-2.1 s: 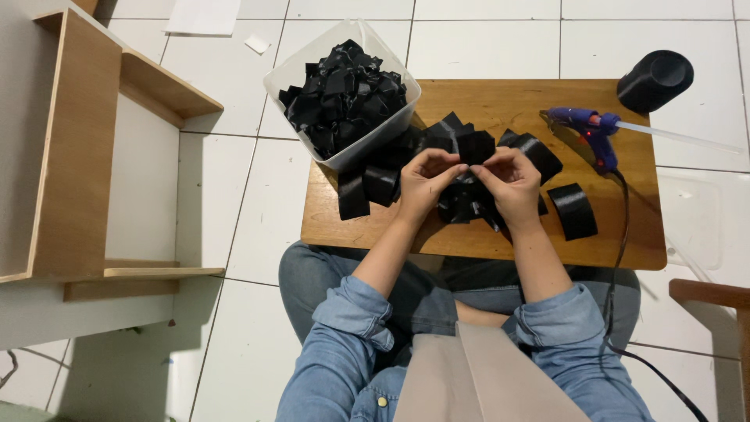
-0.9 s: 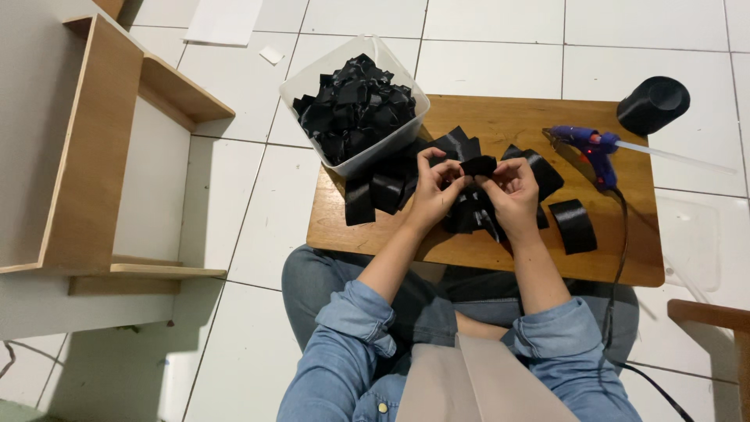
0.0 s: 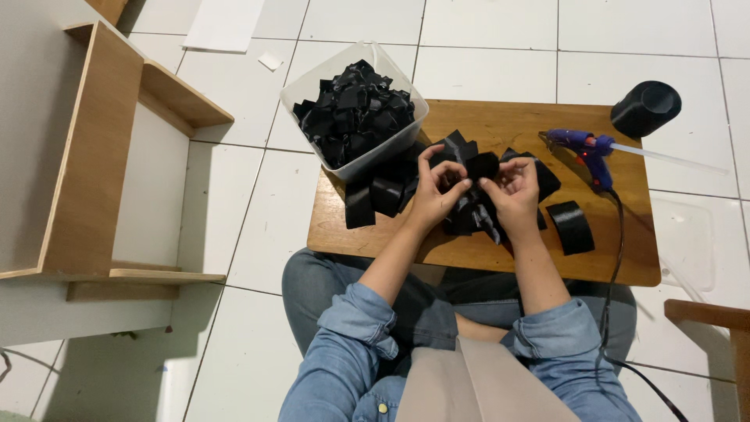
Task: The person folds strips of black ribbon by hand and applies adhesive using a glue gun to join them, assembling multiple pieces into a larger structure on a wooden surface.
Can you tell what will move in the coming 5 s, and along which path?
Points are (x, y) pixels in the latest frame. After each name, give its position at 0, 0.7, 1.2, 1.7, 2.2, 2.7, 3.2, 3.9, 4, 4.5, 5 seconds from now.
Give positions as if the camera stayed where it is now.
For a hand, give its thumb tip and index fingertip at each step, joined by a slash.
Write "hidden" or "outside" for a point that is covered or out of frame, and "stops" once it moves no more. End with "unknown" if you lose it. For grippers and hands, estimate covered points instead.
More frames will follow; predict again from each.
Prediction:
purple hot glue gun: (586, 147) (586, 147) (586, 147) (586, 147) (586, 147) (586, 147) (581, 139) (541, 155) (541, 156) (542, 151) (547, 156)
folded black ribbon piece: (482, 166) (453, 155) (326, 106) hidden hidden hidden hidden hidden hidden hidden hidden
black satin ribbon strip: hidden hidden (435, 161) (435, 161) (437, 161) (437, 162) (464, 145) (461, 158) stops
left hand: (471, 182)/(445, 148) (450, 162)/(440, 150) (334, 108)/(331, 99) (441, 181)/(454, 163) (429, 176)/(435, 174) (443, 158)/(445, 147) (451, 140)/(452, 136) (450, 149)/(445, 147) (451, 152)/(447, 148) stops
right hand: (484, 179)/(508, 169) (499, 166)/(516, 155) (508, 162)/(512, 159) (501, 162)/(504, 160) (578, 175)/(593, 177) (578, 180)/(619, 148) (581, 160)/(595, 157) (524, 161)/(535, 147) (523, 163)/(536, 148) (517, 156)/(531, 140) (521, 163)/(540, 171)

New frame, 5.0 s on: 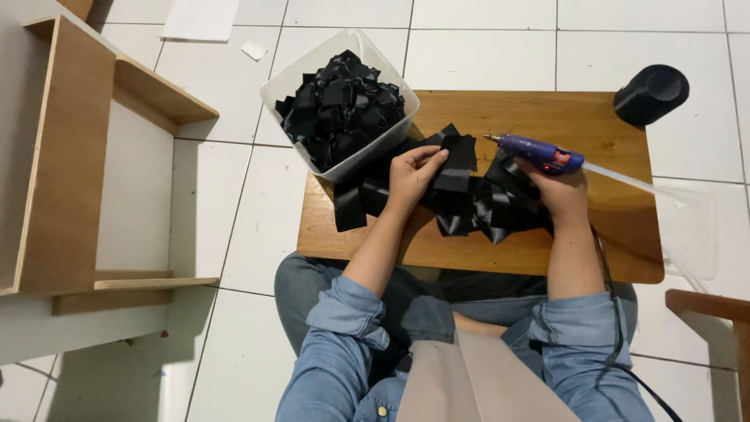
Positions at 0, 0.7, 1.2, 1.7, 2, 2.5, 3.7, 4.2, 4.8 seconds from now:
purple hot glue gun: (544, 155) (535, 156) (534, 157) (532, 157) (527, 167) (524, 168) (566, 142) (569, 134) (565, 134)
black satin ribbon strip: (456, 163) (457, 163) (457, 164) (456, 162) (446, 149) (443, 149) (443, 147) (448, 152) (450, 154)
left hand: (445, 153)/(443, 147) (447, 154)/(444, 148) (448, 156)/(445, 149) (444, 153)/(440, 146) (426, 144)/(428, 142) (427, 144)/(423, 143) (426, 144)/(423, 140) (435, 147)/(422, 139) (437, 149)/(424, 142)
right hand: (516, 162)/(537, 170) (510, 161)/(529, 167) (512, 166)/(528, 172) (512, 165)/(532, 159) (506, 176)/(521, 170) (502, 179)/(521, 178) (541, 151)/(563, 140) (564, 148)/(580, 147) (514, 169)/(525, 150)

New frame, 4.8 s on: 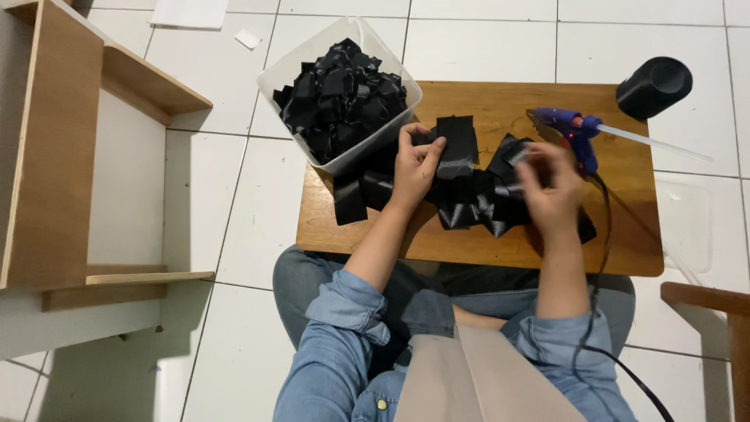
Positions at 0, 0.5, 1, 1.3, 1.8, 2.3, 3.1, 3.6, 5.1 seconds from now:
black satin ribbon strip: (455, 147) (458, 151) (479, 137) (484, 136) (487, 136) (490, 137) (484, 134) (489, 141) (480, 157)
left hand: (441, 142)/(428, 134) (446, 146)/(433, 137) (469, 164)/(466, 147) (466, 163)/(470, 147) (476, 167)/(476, 150) (481, 170)/(478, 151) (477, 165)/(471, 145) (479, 168)/(476, 148) (476, 159)/(470, 149)
right hand: (520, 163)/(531, 143) (473, 176)/(474, 166) (485, 165)/(484, 158) (484, 163)/(488, 154) (484, 159)/(492, 153) (482, 159)/(492, 154) (474, 157)/(494, 143) (475, 160)/(484, 157) (486, 154)/(500, 142)

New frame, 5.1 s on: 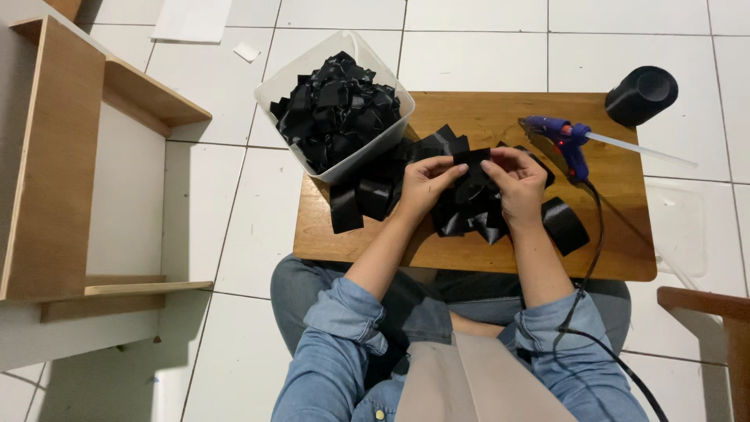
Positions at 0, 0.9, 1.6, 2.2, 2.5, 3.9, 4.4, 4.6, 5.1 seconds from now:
purple hot glue gun: (562, 135) (562, 135) (562, 135) (562, 135) (562, 135) (563, 134) (554, 131) (550, 133) (516, 158)
black satin ribbon strip: (472, 164) (457, 173) (455, 174) (460, 179) (465, 179) (457, 150) (461, 155) (458, 152) (454, 152)
left hand: (468, 166)/(463, 156) (454, 157)/(455, 154) (450, 157)/(451, 158) (468, 171)/(469, 166) (473, 174)/(475, 163) (447, 153)/(438, 137) (449, 155)/(445, 147) (444, 152)/(441, 146) (442, 151)/(437, 145)
right hand: (478, 161)/(491, 150) (473, 168)/(464, 164) (479, 174)/(463, 166) (462, 184)/(471, 181) (461, 185)/(469, 184) (563, 164)/(594, 142) (554, 151)/(567, 143) (535, 151)/(548, 146) (494, 165)/(515, 164)

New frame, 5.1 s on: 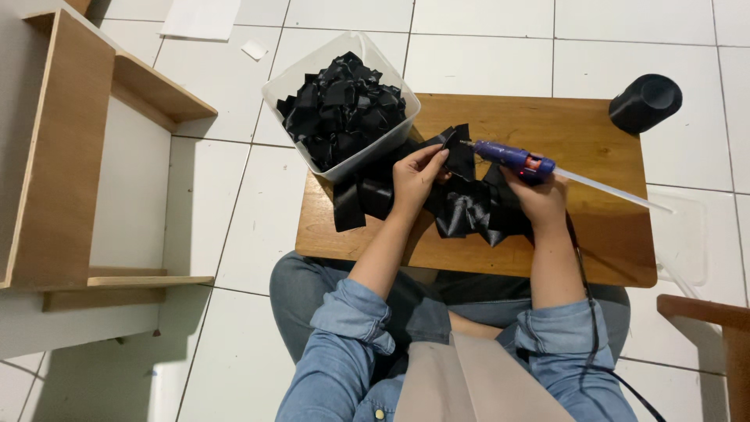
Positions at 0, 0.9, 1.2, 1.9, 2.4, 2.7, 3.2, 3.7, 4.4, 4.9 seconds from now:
purple hot glue gun: (519, 162) (520, 159) (519, 157) (524, 156) (524, 155) (518, 163) (511, 163) (514, 163) (517, 161) (566, 140)
left hand: (446, 153)/(442, 146) (450, 156)/(446, 148) (450, 155)/(445, 147) (448, 155)/(443, 147) (446, 154)/(444, 147) (439, 149)/(436, 142) (438, 149)/(437, 143) (437, 148)/(435, 142) (434, 146)/(432, 141) (436, 147)/(420, 130)
right hand: (498, 168)/(518, 167) (502, 174)/(521, 174) (504, 174)/(523, 175) (505, 170)/(523, 172) (512, 173)/(528, 175) (501, 175)/(515, 175) (494, 174)/(509, 177) (493, 176)/(513, 179) (502, 173)/(518, 180) (555, 152)/(576, 156)

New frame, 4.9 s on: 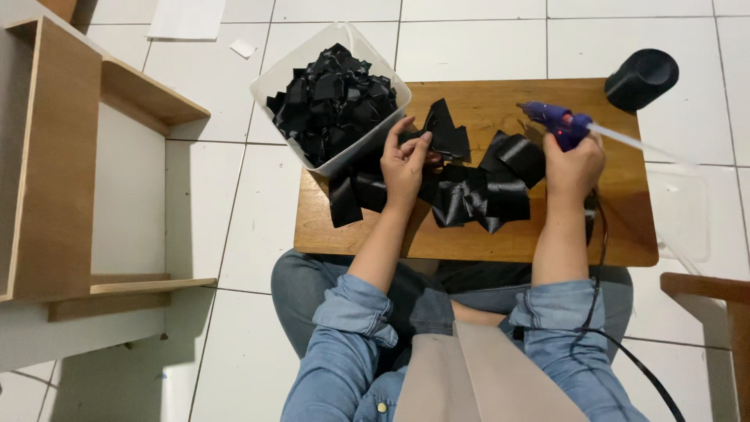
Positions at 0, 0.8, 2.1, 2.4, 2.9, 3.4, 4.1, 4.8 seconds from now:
black satin ribbon strip: (443, 130) (443, 131) (463, 130) stops
left hand: (428, 136)/(412, 119) (428, 136)/(416, 119) (460, 156)/(466, 149) (459, 158)/(465, 152) (459, 154)/(457, 148) (458, 153)/(454, 149) (452, 149)/(419, 127) (451, 148)/(409, 113)
right hand: (550, 135)/(571, 138) (465, 157)/(482, 141) (469, 158)/(490, 138) (466, 159)/(493, 140) (462, 154)/(472, 150) (463, 151)/(472, 149) (461, 151)/(481, 139) (465, 151)/(500, 117)

